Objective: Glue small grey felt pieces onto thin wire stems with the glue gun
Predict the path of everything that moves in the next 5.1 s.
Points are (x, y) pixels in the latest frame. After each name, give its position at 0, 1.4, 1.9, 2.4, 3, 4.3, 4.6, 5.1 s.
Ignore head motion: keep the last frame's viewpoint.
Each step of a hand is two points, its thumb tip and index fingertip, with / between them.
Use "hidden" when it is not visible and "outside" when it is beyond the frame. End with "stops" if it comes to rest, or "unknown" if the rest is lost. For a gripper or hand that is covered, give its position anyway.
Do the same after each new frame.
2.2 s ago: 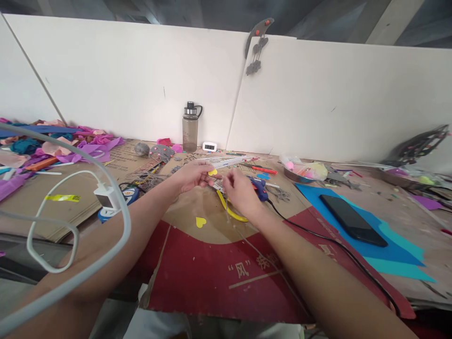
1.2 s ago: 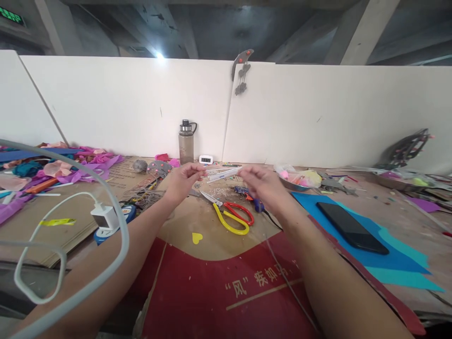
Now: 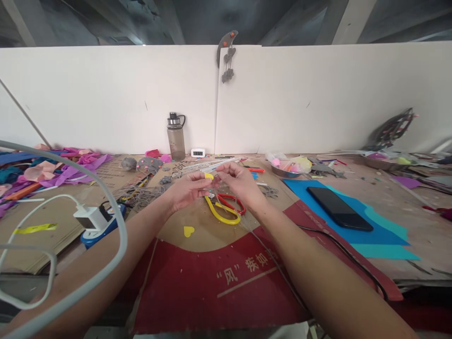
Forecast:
small yellow felt heart: (209, 176) (137, 157) (133, 157) (165, 147) (196, 172) (170, 148) (204, 171) (202, 172)
left hand: (212, 180)/(210, 181) (144, 155)/(140, 158) (139, 157)/(137, 159) (168, 150)/(165, 151) (196, 178)/(194, 179) (181, 153)/(178, 158) (205, 177)/(204, 179) (204, 178)/(203, 181)
right hand: (220, 173)/(218, 172) (233, 192)/(237, 196) (317, 197)/(335, 207) unknown

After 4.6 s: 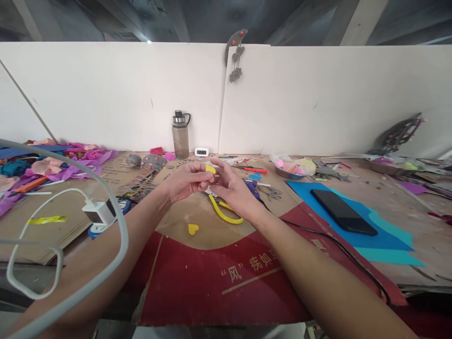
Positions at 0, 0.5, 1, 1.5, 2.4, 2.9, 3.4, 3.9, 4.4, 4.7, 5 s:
blue hot glue gun: (251, 186) (251, 186) (251, 186) (251, 186) (251, 186) (251, 186) (251, 186) (251, 186) (251, 186) (251, 186) (239, 182)
left hand: (212, 175)/(210, 178) (211, 177)/(209, 179) (210, 179)/(207, 182) (207, 183)/(203, 185) (212, 173)/(208, 174) (213, 176)/(211, 177) (216, 179)/(212, 181) (216, 177)/(212, 180) (215, 176)/(211, 175) (209, 173)/(204, 174) (207, 174)/(203, 173)
right hand: (211, 185)/(212, 163) (217, 181)/(216, 171) (211, 186)/(211, 190) (221, 173)/(226, 181) (220, 173)/(220, 179) (221, 175)/(221, 182) (215, 181)/(215, 181) (227, 171)/(225, 177) (219, 179)/(219, 185) (218, 188)/(218, 195) (240, 174)/(240, 180)

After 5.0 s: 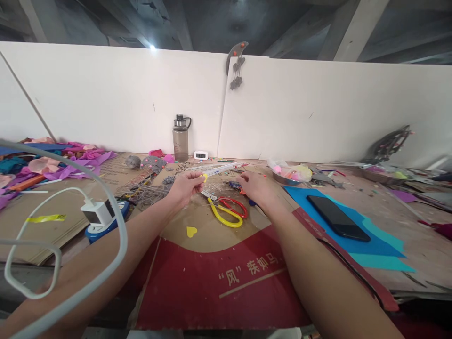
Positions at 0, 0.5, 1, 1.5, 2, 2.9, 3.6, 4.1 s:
small yellow felt heart: (206, 177) (206, 178) (202, 175) (198, 172) (200, 173) (200, 172) (203, 174) (204, 175)
blue hot glue gun: (238, 186) (239, 175) (241, 161) (227, 165) (225, 167) (225, 168) (243, 182) (251, 189)
left hand: (206, 177)/(203, 176) (206, 178)/(204, 178) (202, 175)/(199, 175) (198, 170)/(196, 171) (199, 171)/(197, 172) (203, 170)/(198, 172) (203, 172)/(199, 173) (205, 174)/(201, 175)

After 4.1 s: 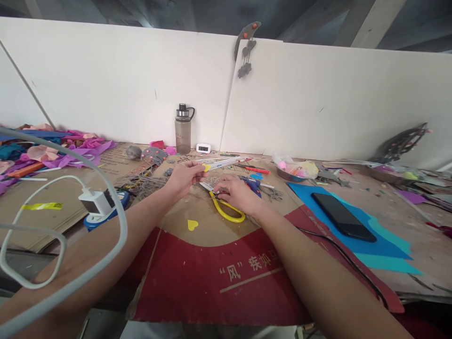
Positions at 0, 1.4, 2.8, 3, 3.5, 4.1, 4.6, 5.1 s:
small yellow felt heart: (206, 168) (218, 175) (218, 177) (218, 177) (219, 177) (219, 177) (217, 175) (220, 179)
left hand: (208, 167)/(203, 167) (223, 176)/(220, 178) (222, 179)/(219, 182) (222, 178)/(219, 182) (221, 178)/(219, 182) (220, 175)/(217, 179) (221, 176)/(218, 179) (224, 176)/(222, 179)
right hand: (220, 195)/(215, 194) (226, 176)/(224, 178) (226, 173)/(228, 181) (226, 172)/(229, 180) (225, 172)/(230, 182) (223, 170)/(225, 179) stops

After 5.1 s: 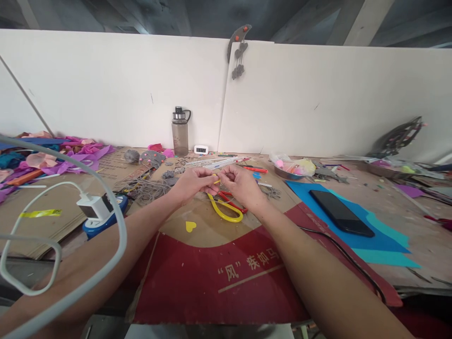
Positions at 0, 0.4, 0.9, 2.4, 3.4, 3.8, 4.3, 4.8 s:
small yellow felt heart: (217, 180) (214, 176) (205, 169) hidden (190, 153) stops
blue hot glue gun: (254, 183) (254, 183) (254, 183) (241, 181) (227, 154) stops
left hand: (220, 177)/(219, 180) (216, 178)/(215, 178) (206, 166)/(203, 168) (202, 153)/(200, 156) (196, 154)/(193, 157) stops
right hand: (219, 174)/(221, 179) (221, 176)/(221, 178) (218, 177)/(217, 182) (244, 186)/(252, 190) (227, 171)/(226, 161) (225, 171)/(224, 155) stops

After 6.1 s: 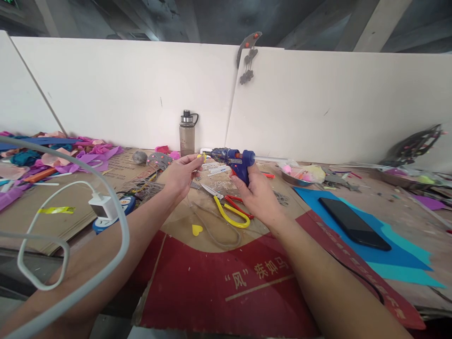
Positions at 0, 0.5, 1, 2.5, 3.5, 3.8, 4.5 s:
small yellow felt heart: (201, 156) (202, 157) (202, 156) (214, 169) (218, 168) stops
blue hot glue gun: (237, 159) (236, 159) (238, 159) (252, 182) (264, 183) hidden hidden
left hand: (207, 158)/(203, 161) (207, 159)/(204, 162) (207, 157)/(203, 161) (213, 170)/(212, 170) (222, 169)/(218, 171) stops
right hand: (234, 174)/(233, 159) (233, 175)/(233, 160) (234, 175)/(233, 159) (249, 185)/(258, 188) (225, 165)/(224, 168) stops

